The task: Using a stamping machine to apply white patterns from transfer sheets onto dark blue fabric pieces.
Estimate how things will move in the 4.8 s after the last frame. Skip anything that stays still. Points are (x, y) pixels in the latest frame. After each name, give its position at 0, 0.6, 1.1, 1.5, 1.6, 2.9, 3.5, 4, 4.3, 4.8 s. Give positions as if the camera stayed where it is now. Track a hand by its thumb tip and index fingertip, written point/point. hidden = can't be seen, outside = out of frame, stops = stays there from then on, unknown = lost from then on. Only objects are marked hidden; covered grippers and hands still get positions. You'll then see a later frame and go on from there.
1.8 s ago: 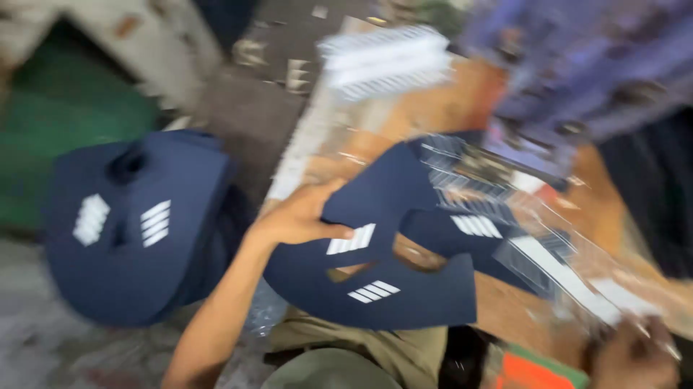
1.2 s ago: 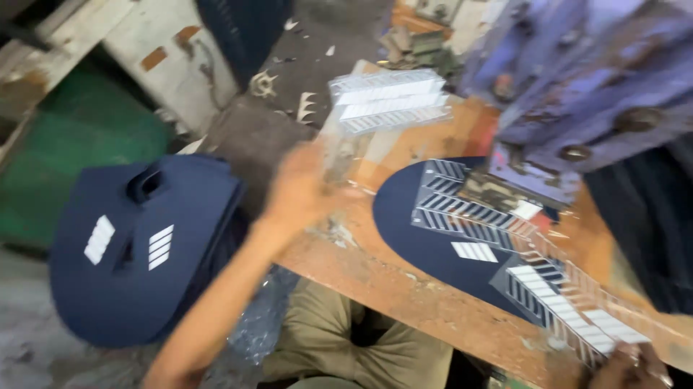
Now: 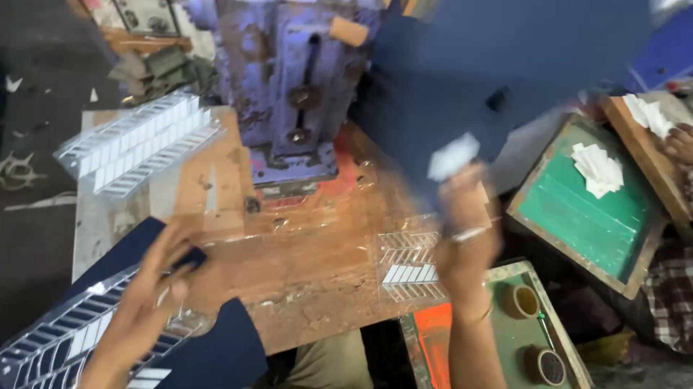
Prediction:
dark blue fabric piece: (162, 340) (164, 331) (164, 331) (164, 331) (164, 331) (164, 331) (164, 331) (199, 379) (245, 330) (231, 335)
dark blue fabric piece: (487, 86) (293, 238) stops
clear transfer sheet with white stripes: (417, 267) (417, 267) (417, 267) (435, 288) (365, 315) (259, 229) (249, 221) stops
clear transfer sheet with white stripes: (81, 335) (112, 337) (112, 337) (112, 337) (112, 337) (112, 337) (112, 337) (205, 360) (213, 330) (391, 238)
left hand: (183, 284)/(168, 230) (274, 229)/(233, 179) (281, 238)/(247, 200) (282, 273)/(263, 227) (280, 272)/(264, 229) (278, 263)/(259, 224) (211, 296)/(189, 250) (191, 347)/(187, 311) (229, 260)/(223, 276) (207, 327)/(203, 285)
right hand: (459, 214)/(453, 184) (324, 230)/(328, 193) (395, 251)/(423, 221) (476, 288)/(479, 279) (410, 299)/(409, 286) (316, 210)/(321, 192) (334, 245)/(338, 230) (280, 320)/(305, 249) (274, 336)/(264, 320) (447, 237)/(448, 246)

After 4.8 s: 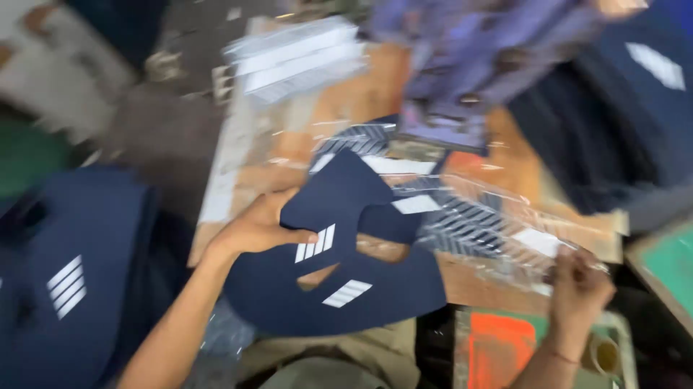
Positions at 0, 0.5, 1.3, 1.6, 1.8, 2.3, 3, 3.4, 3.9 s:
dark blue fabric piece: (330, 259) (30, 295) stops
dark blue fabric piece: (401, 194) (401, 194) (373, 197) (237, 213) (243, 231) (237, 228) stops
dark blue fabric piece: (650, 67) (650, 67) (650, 67) (650, 54) (679, 80) (438, 202) (393, 190) (395, 197) (395, 188)
clear transfer sheet with white stripes: (374, 160) (374, 160) (346, 184) (207, 216) (198, 220) (193, 224) stops
clear transfer sheet with white stripes: (498, 232) (505, 236) (556, 282) (556, 282) (556, 282) (556, 282) (556, 282) (556, 282) (491, 263)
left hand: (307, 244)/(312, 207) (29, 263)/outside (363, 168)/(343, 122) (216, 215)/(202, 179) (266, 209)/(244, 153) (308, 138)/(338, 129) (382, 171)/(364, 113) (381, 185)/(364, 139) (380, 220)/(378, 175)
right hand: (557, 255)/(553, 264) (574, 261)/(579, 255) (626, 133)/outside (625, 102)/(646, 91) outside/(687, 109) (503, 274)/(486, 255) (430, 186)/(449, 156) (468, 228)/(482, 220) (529, 291)/(532, 278)

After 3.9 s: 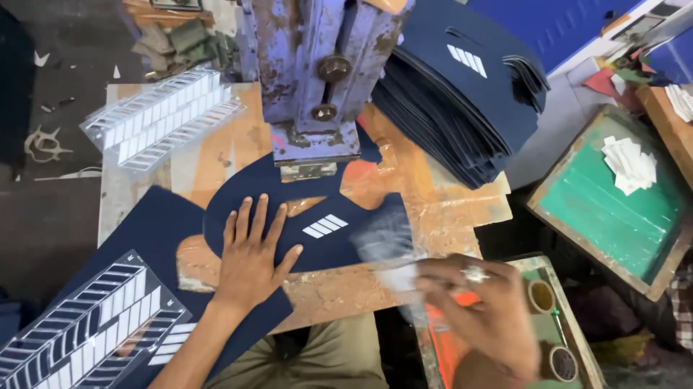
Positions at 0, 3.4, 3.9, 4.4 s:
dark blue fabric piece: (141, 313) (141, 313) (141, 313) (163, 305)
clear transfer sheet with white stripes: (92, 330) (92, 330) (92, 330) (117, 308)
clear transfer sheet with white stripes: (395, 259) (243, 207) stops
left hand: (298, 247)/(282, 204) (282, 247)/(259, 204) (283, 254)/(262, 211) (127, 275)/(108, 248)
right hand: (433, 273)/(432, 261) (368, 219)/(367, 216) unknown

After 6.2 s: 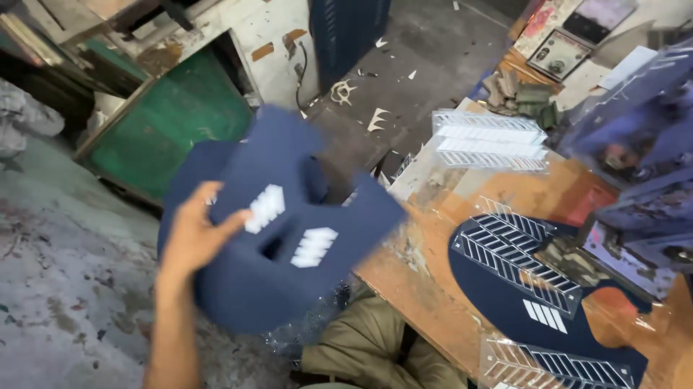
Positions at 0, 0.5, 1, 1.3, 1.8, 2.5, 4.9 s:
dark blue fabric piece: (281, 232) (238, 222) (246, 200) (243, 206) (239, 215) (234, 210) hidden
clear transfer sheet with white stripes: hidden hidden (606, 365) (612, 351) hidden hidden outside
clear transfer sheet with white stripes: (514, 259) (514, 259) (514, 259) (514, 259) (514, 259) (514, 259) (527, 267)
stack of dark blue fabric pieces: (200, 178) (200, 178) (242, 221) (238, 229) (221, 226) (211, 223) hidden
left hand: (252, 216)/(239, 192) (190, 242)/(170, 235) (220, 231)/(192, 240) (178, 231)/(153, 236) (212, 242)/(192, 239) (211, 244)/(191, 248) (526, 261)/(528, 194)

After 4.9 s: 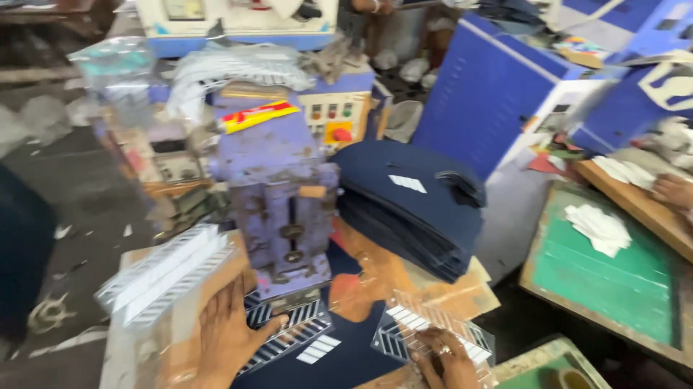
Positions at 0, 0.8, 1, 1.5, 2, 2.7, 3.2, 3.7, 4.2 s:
dark blue fabric piece: (309, 335) outside outside outside stops
dark blue fabric piece: (406, 182) (407, 173) (498, 161) outside (305, 345) (298, 339) stops
clear transfer sheet with white stripes: (433, 335) (437, 337) (437, 337) (437, 337) (437, 337) (468, 346) outside (341, 356) (346, 385)
clear transfer sheet with white stripes: (276, 330) outside outside outside stops
right hand: (417, 357)/(420, 337) (427, 196)/(429, 188) (493, 226)/(491, 211) (351, 367)/(349, 325) (330, 319)/(332, 287) (509, 357)/(518, 357) (388, 352)/(381, 322) (357, 309)/(359, 290) (401, 355)/(398, 337)

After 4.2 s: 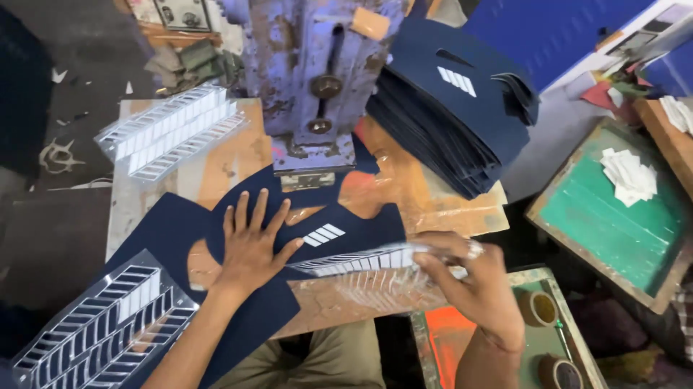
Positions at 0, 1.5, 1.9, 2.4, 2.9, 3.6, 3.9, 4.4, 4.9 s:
dark blue fabric piece: (157, 303) (157, 303) (157, 303) (166, 309) (149, 362) (88, 388) outside outside outside
clear transfer sheet with white stripes: (363, 268) (343, 186) stops
clear transfer sheet with white stripes: (103, 324) (103, 324) (103, 324) (128, 323) (115, 371) outside outside hidden hidden
clear transfer sheet with white stripes: (171, 130) (171, 130) (171, 130) (171, 130) (171, 130) (171, 130) (171, 130) (171, 130) (184, 123)
left hand: (298, 243)/(285, 203) (307, 239)/(291, 201) (307, 239)/(294, 203) (146, 296)/(122, 256) (152, 299)/(165, 286) (123, 352)/(80, 357) outside (145, 158)/(81, 134) (145, 144)/(128, 134)
right hand: (417, 252)/(417, 234) (385, 175)/(388, 162) (386, 175)/(389, 162) (430, 231)/(432, 220) (176, 302)/(173, 283) (370, 280)/(365, 269) (421, 240)/(421, 232) (397, 253)/(401, 247) (393, 254)/(397, 247)

